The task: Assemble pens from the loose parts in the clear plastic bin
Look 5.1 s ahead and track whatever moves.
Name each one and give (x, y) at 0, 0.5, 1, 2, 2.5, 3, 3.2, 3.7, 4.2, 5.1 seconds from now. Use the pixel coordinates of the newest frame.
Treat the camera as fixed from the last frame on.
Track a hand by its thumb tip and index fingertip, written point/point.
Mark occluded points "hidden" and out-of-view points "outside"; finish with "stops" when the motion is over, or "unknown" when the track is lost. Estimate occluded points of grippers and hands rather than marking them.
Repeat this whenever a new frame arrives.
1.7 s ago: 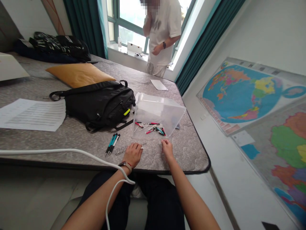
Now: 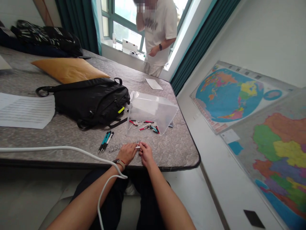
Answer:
right hand: (140, 144)/(140, 143) (139, 145)/(140, 145) (138, 144)/(138, 145) (145, 141)/(147, 142) (142, 142)/(142, 141) (135, 149)/(132, 145) (135, 149)/(132, 145) (140, 133)/(138, 131) (134, 128)/(134, 127) (144, 145)/(145, 143)

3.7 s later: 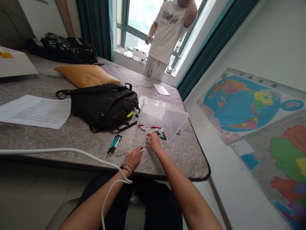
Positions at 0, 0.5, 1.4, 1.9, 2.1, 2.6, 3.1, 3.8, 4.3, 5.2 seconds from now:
right hand: (147, 139)/(145, 137) (142, 133)/(142, 133) (152, 152)/(152, 149) (156, 151)/(152, 151) (153, 151)/(149, 153) (156, 150)/(151, 152) (154, 151)/(150, 152) (153, 151)/(150, 148) (153, 151)/(149, 151) (149, 152)/(146, 155)

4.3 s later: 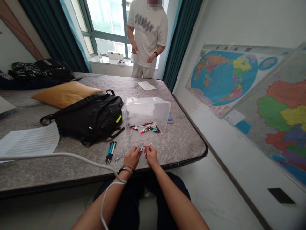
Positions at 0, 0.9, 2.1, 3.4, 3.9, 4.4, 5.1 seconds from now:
white pen barrel: (142, 150) (141, 150) (141, 149) (136, 147) (136, 149) stops
right hand: (147, 146)/(144, 147) (143, 148)/(142, 151) (145, 147)/(144, 148) (144, 152)/(145, 153) (166, 151)/(165, 146) (166, 153)/(166, 148) (164, 140)/(163, 141)

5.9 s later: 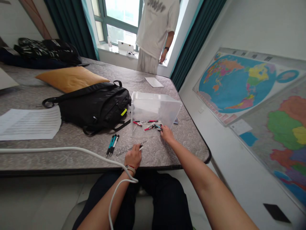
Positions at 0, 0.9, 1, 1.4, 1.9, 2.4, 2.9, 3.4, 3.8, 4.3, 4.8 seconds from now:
white pen barrel: (141, 148) (141, 149) (141, 148) (141, 149) (141, 150) (141, 150) (142, 149) (141, 149) (141, 148) (151, 149) (158, 146)
red and white pen barrel: (148, 128) (148, 128) (148, 128) (148, 128) (148, 128) (150, 132) (156, 140) (150, 143) stops
right hand: (162, 132)/(160, 130) (153, 129)/(151, 129) (150, 129)/(148, 128) (149, 129)/(147, 129) (150, 128)/(148, 129) (152, 132)/(151, 132) (159, 138)/(159, 140) (155, 147)/(154, 144) (141, 151)/(142, 151) (153, 146)/(154, 146) (159, 144)/(159, 141)

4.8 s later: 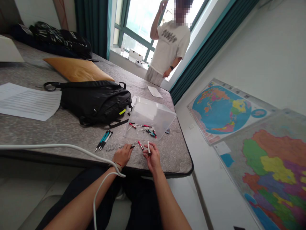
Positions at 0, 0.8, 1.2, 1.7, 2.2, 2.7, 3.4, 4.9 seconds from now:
white pen barrel: (149, 148) (148, 142) (143, 142) (140, 145) (142, 146) stops
right hand: (150, 146)/(150, 144) (145, 142)/(145, 142) (140, 142)/(140, 144) (137, 145)/(136, 145) (139, 146)/(139, 147) stops

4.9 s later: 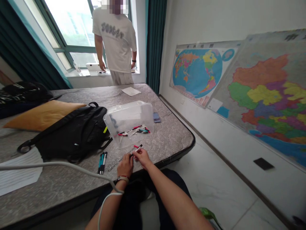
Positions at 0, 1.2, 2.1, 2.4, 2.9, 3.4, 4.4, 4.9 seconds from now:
right hand: (133, 153)/(135, 152) (133, 153)/(133, 154) (132, 153)/(132, 155) (132, 152)/(134, 154) (135, 151)/(134, 152) (134, 151)/(134, 153) (135, 149)/(135, 152) (138, 148)/(137, 150)

